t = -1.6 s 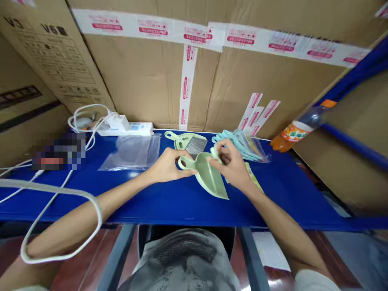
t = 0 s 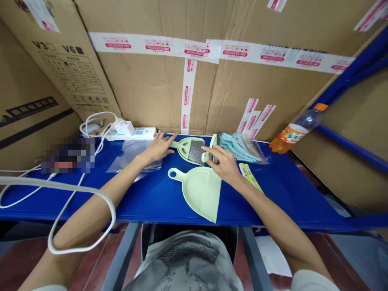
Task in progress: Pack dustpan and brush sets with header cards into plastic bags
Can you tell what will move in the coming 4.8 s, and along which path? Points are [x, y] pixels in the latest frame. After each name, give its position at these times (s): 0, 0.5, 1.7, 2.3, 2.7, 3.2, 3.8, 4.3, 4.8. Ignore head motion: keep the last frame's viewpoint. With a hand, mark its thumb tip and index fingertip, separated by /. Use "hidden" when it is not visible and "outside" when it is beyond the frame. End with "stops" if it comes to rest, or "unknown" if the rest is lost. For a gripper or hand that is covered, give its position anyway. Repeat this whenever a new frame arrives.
light green dustpan: [201, 191] [201, 191] [201, 191] [195, 195] [179, 145] [179, 144] [179, 144] [179, 144] [175, 145]
light green dustpan: [188, 150] [207, 140] [226, 159] [205, 185] [179, 140] [179, 141] [181, 141] [179, 141] [177, 142]
light green hand brush: [212, 148] [208, 145] [242, 139] [231, 140] [203, 149] [207, 157] [208, 155] [209, 152] [204, 149]
light green hand brush: [190, 149] [202, 144] [240, 140] [229, 141] [199, 150] [205, 158] [207, 156] [208, 153] [203, 150]
left hand: [173, 149]/[177, 134] [185, 149]/[190, 138] [176, 157]/[167, 155] [175, 178]/[169, 176] [168, 148]/[165, 148] [180, 160]/[174, 160] stops
right hand: [208, 157]/[200, 148] [205, 159]/[196, 146] [233, 139]/[226, 138] [221, 146]/[216, 142] [204, 165]/[195, 163] [213, 167]/[197, 164] [215, 169]/[200, 160] [205, 170]/[203, 162] [202, 161]/[201, 155]

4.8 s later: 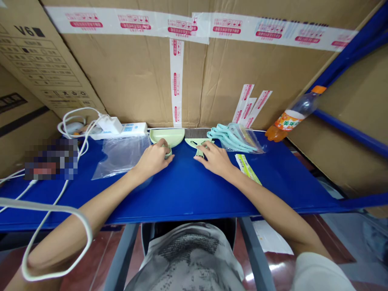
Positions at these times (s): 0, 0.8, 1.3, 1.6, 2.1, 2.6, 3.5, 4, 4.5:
right hand: [197, 154]/[197, 149] [210, 143]/[209, 139] [202, 155]/[199, 152] [204, 151]/[199, 148] [199, 150]/[197, 148] [197, 149]/[194, 145] [196, 154]/[195, 151] [196, 159]/[192, 155] [195, 155]/[193, 146]

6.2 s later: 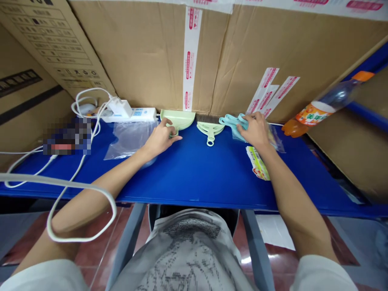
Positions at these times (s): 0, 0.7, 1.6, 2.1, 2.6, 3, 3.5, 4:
light blue dustpan: [246, 129] [244, 127] [262, 102] [198, 116] [192, 119] [190, 115] [188, 116] [194, 119]
light blue hand brush: [244, 126] [243, 125] [261, 102] [197, 123] [191, 124] [188, 119] [187, 121] [193, 125]
clear plastic bag: [270, 136] [269, 134] [270, 94] [208, 110] [202, 115] [198, 111] [196, 111] [203, 111]
yellow-green header card: hidden hidden hidden [250, 130] [252, 129] [269, 144] [257, 159] [260, 168]
left hand: [180, 137]/[174, 138] [161, 140]/[152, 126] [173, 115]/[170, 116] [190, 133]/[187, 135] [180, 130]/[182, 133] [178, 127]/[178, 129] [179, 128]/[178, 131] [179, 131]/[179, 131]
right hand: [238, 124]/[241, 118] [236, 125]/[239, 120] [251, 109]/[245, 108] [194, 160]/[183, 161] [249, 135]/[251, 130] [261, 148]/[269, 129] [254, 164]/[261, 155] [251, 139]/[249, 133]

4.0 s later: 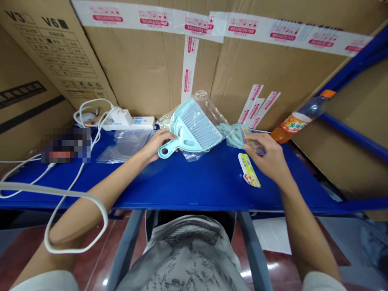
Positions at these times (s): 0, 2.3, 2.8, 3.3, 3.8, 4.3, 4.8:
light blue dustpan: [192, 128] [224, 123] [215, 126] [213, 136] [213, 139] [195, 119] [177, 126]
light blue hand brush: [190, 133] [219, 129] [211, 132] [210, 144] [212, 141] [235, 123] [204, 132]
clear plastic bag: [200, 121] [132, 144] [127, 147] stops
left hand: [178, 139]/[178, 138] [129, 143]/[120, 129] [172, 121]/[172, 117] [197, 152]/[195, 141] [202, 169]/[208, 152] [182, 140]/[177, 138] [179, 138]/[175, 139]
right hand: [242, 145]/[240, 140] [239, 122]/[237, 130] [231, 126]/[228, 134] [222, 136]/[219, 135] [192, 168]/[200, 144] [214, 157]/[222, 136] [207, 158]/[197, 140]

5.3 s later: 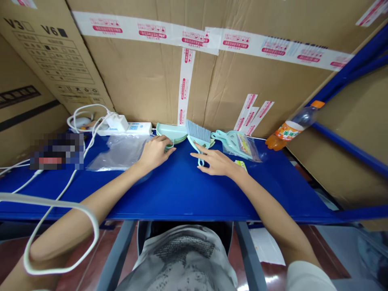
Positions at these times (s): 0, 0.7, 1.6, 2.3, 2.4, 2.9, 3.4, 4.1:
light blue dustpan: [237, 144] [237, 144] [237, 144] [237, 144] [246, 147] [249, 147] [208, 148] [212, 157]
light blue hand brush: [236, 142] [236, 142] [236, 142] [236, 142] [245, 145] [249, 146] [205, 153] [209, 161]
clear plastic bag: [247, 147] [247, 147] [247, 147] [247, 147] [258, 151] [262, 152] [215, 146] [216, 160]
yellow-green header card: [244, 145] [244, 145] [244, 145] [244, 145] [252, 148] [254, 150] [212, 143] [210, 158]
left hand: [174, 147]/[172, 146] [169, 151]/[170, 147] [169, 150]/[170, 146] [172, 151]/[169, 145] [174, 146]/[169, 137] [177, 145]/[176, 149] [192, 156]/[190, 154] [187, 153]/[188, 151]
right hand: [200, 166]/[191, 155] [196, 157]/[196, 148] [200, 157]/[200, 148] [224, 145]/[225, 135] [226, 143]/[225, 137] [227, 139]/[224, 137] [184, 180]/[182, 176] [216, 151]/[215, 150]

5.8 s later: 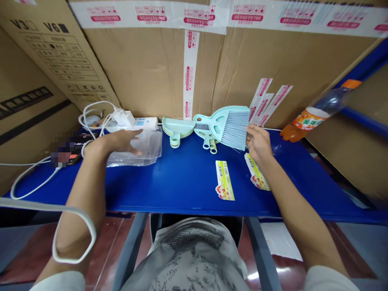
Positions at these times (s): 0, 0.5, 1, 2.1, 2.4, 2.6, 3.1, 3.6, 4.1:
light blue dustpan: [229, 123] [231, 123] [222, 126] [208, 135] [214, 135] [217, 132] [189, 112] [179, 125] [176, 122]
light blue hand brush: [226, 129] [227, 127] [219, 131] [211, 136] [216, 137] [221, 136] [247, 114] [208, 131] [209, 128]
clear plastic bag: [138, 146] [137, 148] hidden [130, 146] stops
right hand: [241, 127]/[246, 127] [244, 128]/[249, 127] [236, 129]/[241, 130] [192, 173]/[196, 144] [188, 180]/[193, 156] [192, 177]/[197, 162] [218, 154]/[222, 131] [205, 160]/[200, 135] [209, 152]/[211, 143]

